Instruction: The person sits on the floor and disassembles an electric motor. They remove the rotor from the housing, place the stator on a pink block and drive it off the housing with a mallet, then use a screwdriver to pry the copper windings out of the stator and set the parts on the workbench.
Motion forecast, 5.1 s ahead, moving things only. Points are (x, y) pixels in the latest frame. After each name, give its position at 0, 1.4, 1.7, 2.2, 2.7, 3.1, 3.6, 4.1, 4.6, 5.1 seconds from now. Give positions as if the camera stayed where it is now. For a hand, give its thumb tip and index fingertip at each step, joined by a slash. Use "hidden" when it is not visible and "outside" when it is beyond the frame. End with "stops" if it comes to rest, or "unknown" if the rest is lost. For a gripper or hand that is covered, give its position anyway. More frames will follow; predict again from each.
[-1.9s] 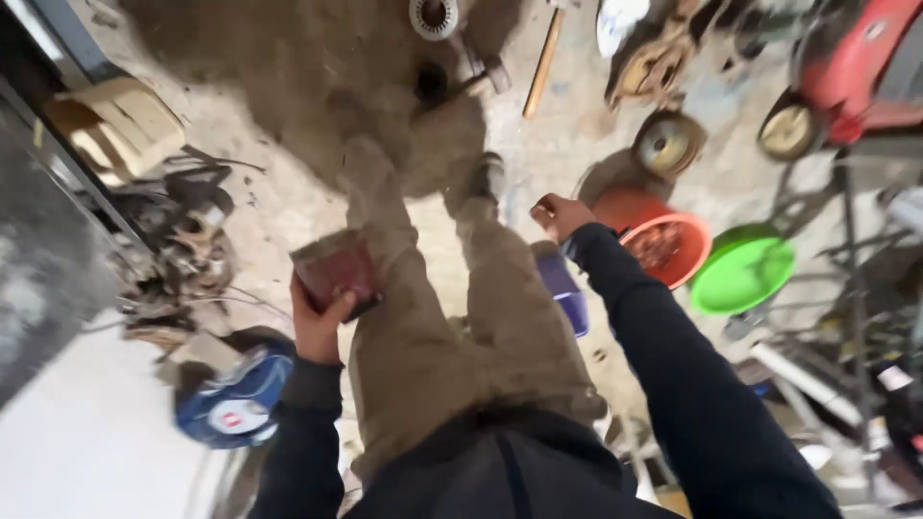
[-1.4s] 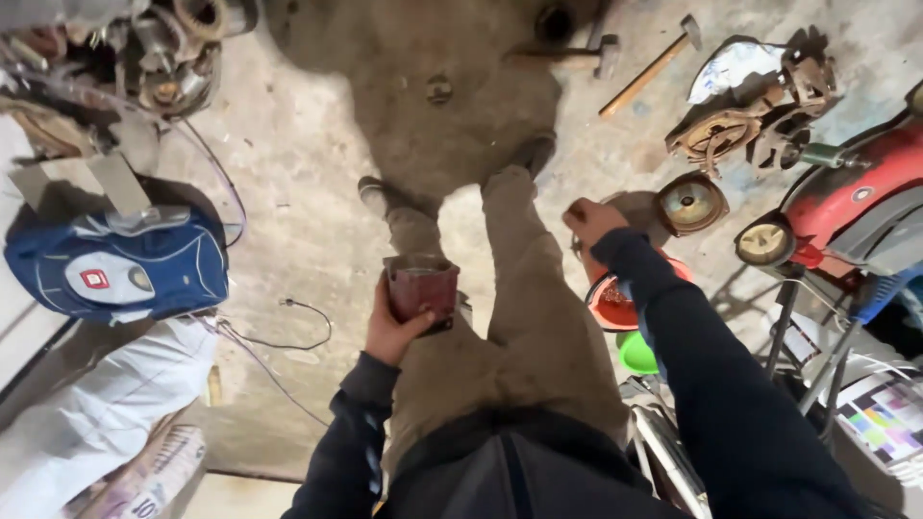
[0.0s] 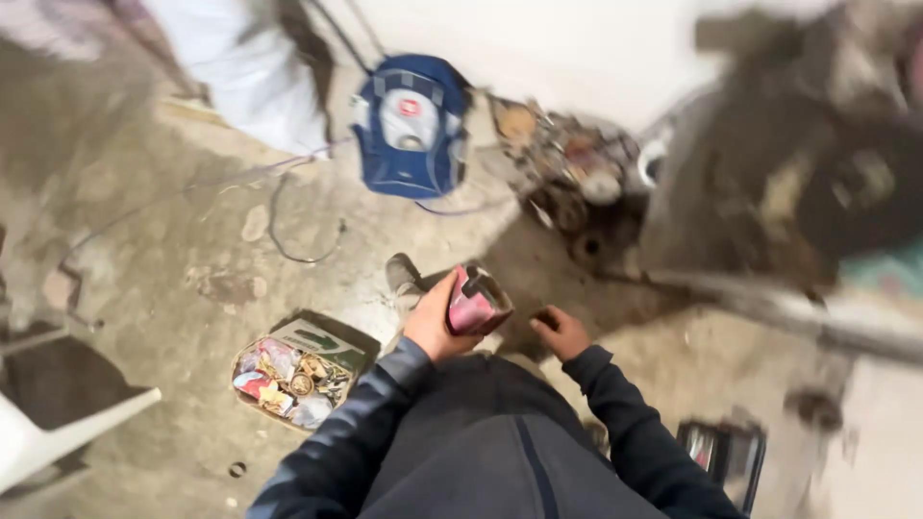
dark red motor housing: (476, 303) outside outside (188, 5) (188, 5) (188, 5) (188, 5) hidden hidden hidden
frayed white woven sack: (245, 65) (239, 25) (290, 72) (281, 75) (268, 63) (257, 72) (232, 41) stops
left hand: (479, 337)/(454, 269) outside (145, 9)/(152, 14) outside outside (152, 4)/outside (214, 57)/(236, 58) (289, 237)/(312, 234) (365, 195)/(370, 197) (603, 253)/(606, 251)
right hand: (533, 319)/(535, 311) outside outside (151, 6)/(169, 17) (234, 153)/(256, 144) (311, 271)/(325, 277) (269, 280)/(279, 289) (384, 411)/(384, 409) (457, 391)/(459, 393) (532, 450)/(527, 451)

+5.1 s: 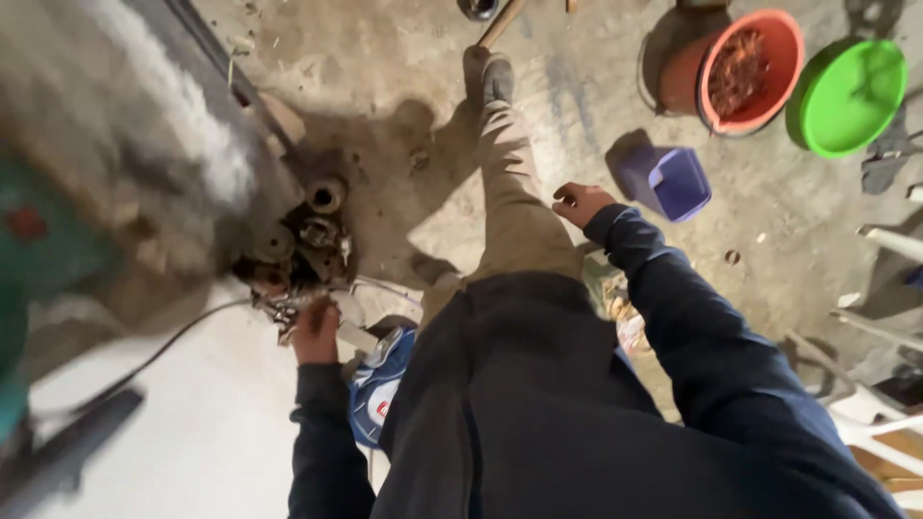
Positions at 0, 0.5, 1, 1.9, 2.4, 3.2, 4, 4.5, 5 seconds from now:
black motor stator: (480, 6) (480, 6) (491, 5) outside outside outside outside outside outside
left hand: (331, 312)/(325, 303) (482, 180)/(476, 178) (500, 27)/outside outside outside outside outside outside outside
right hand: (552, 208)/(555, 196) (508, 27)/(513, 23) (525, 3)/(522, 0) outside outside outside outside outside outside

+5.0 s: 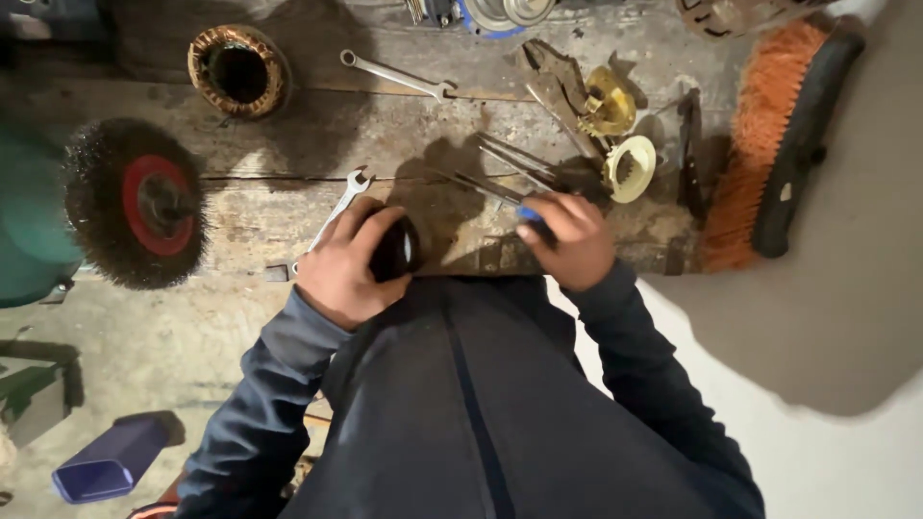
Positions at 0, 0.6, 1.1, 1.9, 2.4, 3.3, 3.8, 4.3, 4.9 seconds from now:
black motor stator: (391, 247) (401, 249) (422, 245) (419, 245) (435, 248) (438, 251) (436, 247) stops
dark-handled screwdriver: (541, 167) (530, 159) (545, 169) (556, 241) (531, 297) (512, 297) (504, 295) (487, 287) (493, 295)
black plastic stator end cap: hidden (402, 247) (423, 243) (420, 243) hidden hidden hidden hidden hidden
left hand: (407, 280)/(403, 210) (420, 296)/(387, 208) (438, 283)/(412, 205) (436, 288)/(390, 199) (438, 285)/(466, 216) (440, 280)/(461, 206) (440, 284)/(461, 209) (440, 280)/(463, 210) (441, 272)/(458, 208)
right hand: (522, 224)/(532, 197) (495, 179)/(501, 169) (542, 189)/(543, 176) (551, 251)/(552, 234) (538, 315)/(526, 290) (516, 318)/(505, 287) (537, 339)/(495, 289) (513, 322)/(483, 269) (527, 336)/(488, 278)

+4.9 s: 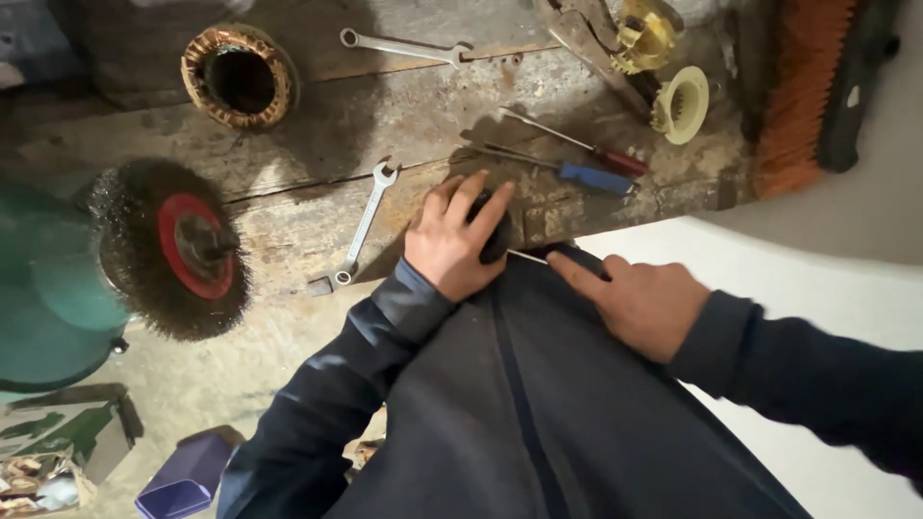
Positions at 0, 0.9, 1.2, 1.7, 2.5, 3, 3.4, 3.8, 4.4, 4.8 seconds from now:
black motor stator: (490, 226) (489, 230) (474, 227) (470, 227) (471, 225) (468, 223) (458, 226) (462, 225) (467, 233) (468, 234)
dark-handled screwdriver: (552, 265) (562, 263) (558, 261) (556, 255) (596, 271) (603, 226) (609, 213) (606, 217) (585, 241) (580, 250)
left hand: (499, 253)/(511, 184) (491, 263)/(498, 180) (478, 265)/(455, 173) (473, 269)/(450, 180) (480, 257)/(444, 179) (472, 267)/(444, 179) (468, 259)/(439, 177) (458, 265)/(454, 173) (448, 267)/(475, 192) (445, 271)/(481, 193)
right hand: (606, 304)/(551, 251) (566, 278)/(564, 252) (565, 285)/(563, 258) (560, 270)/(558, 250) (609, 297)/(607, 273) (608, 247)/(606, 222) (619, 234)/(619, 211) (612, 236)/(611, 213) (603, 260)/(592, 239) (581, 258)/(576, 250)

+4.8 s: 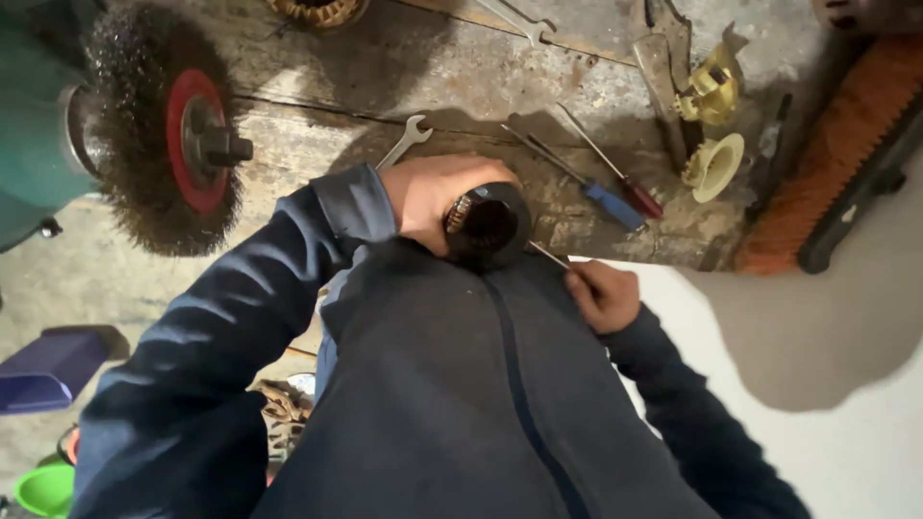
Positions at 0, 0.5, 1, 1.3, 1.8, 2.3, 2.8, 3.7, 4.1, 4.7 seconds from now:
black motor stator: (486, 225) (480, 241) (479, 239) (481, 243) (482, 242) stops
dark-handled screwdriver: (570, 270) (562, 300) (586, 297) (583, 301) (566, 285) (575, 291) (568, 283) (494, 274) (502, 281) (579, 259)
black plastic stator end cap: (489, 223) (483, 240) (482, 238) (484, 242) (485, 241) stops
left hand: (446, 254)/(516, 189) (443, 269)/(517, 215) (443, 267)/(506, 204) (439, 266)/(511, 198) (444, 265)/(512, 201) (444, 267)/(512, 205) (445, 261)/(516, 196) (473, 270)/(507, 182) (467, 274)/(505, 187) (479, 287)/(478, 188)
right hand: (569, 277)/(566, 268) (564, 312)/(566, 306) (589, 320)/(598, 306) (621, 337)/(610, 309) (601, 328)/(594, 293) (613, 338)/(593, 293) (568, 296)/(569, 278) (497, 280)/(492, 267) (503, 288)/(501, 280) (583, 278)/(587, 262)

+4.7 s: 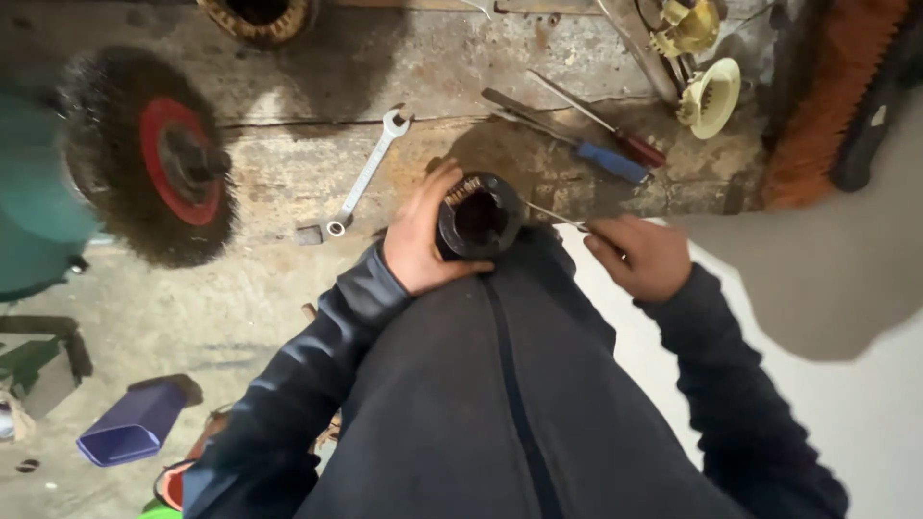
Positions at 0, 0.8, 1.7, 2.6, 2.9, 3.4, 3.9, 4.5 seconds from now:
black motor stator: (479, 218) (482, 229) (481, 221) (463, 235) (466, 234) (464, 231) (471, 226) (485, 215)
dark-handled screwdriver: (583, 226) (604, 227) (573, 184) (463, 175) stops
black plastic stator end cap: (480, 216) (483, 229) (482, 221) (464, 241) (469, 237) (477, 233) (468, 234) (563, 201)
left hand: (484, 270)/(462, 172) (477, 270)/(480, 178) (484, 262)/(466, 176) (474, 243)/(454, 170) (484, 252)/(454, 169) (473, 265)/(456, 164) (483, 241)/(458, 167) (494, 248)/(466, 167)
right hand: (589, 243)/(590, 227) (626, 239)/(628, 222) (581, 196)/(586, 181) (453, 254)/(442, 214) (465, 261)/(442, 212) (480, 265)/(443, 203) (462, 256)/(446, 187) (551, 262)/(537, 156)

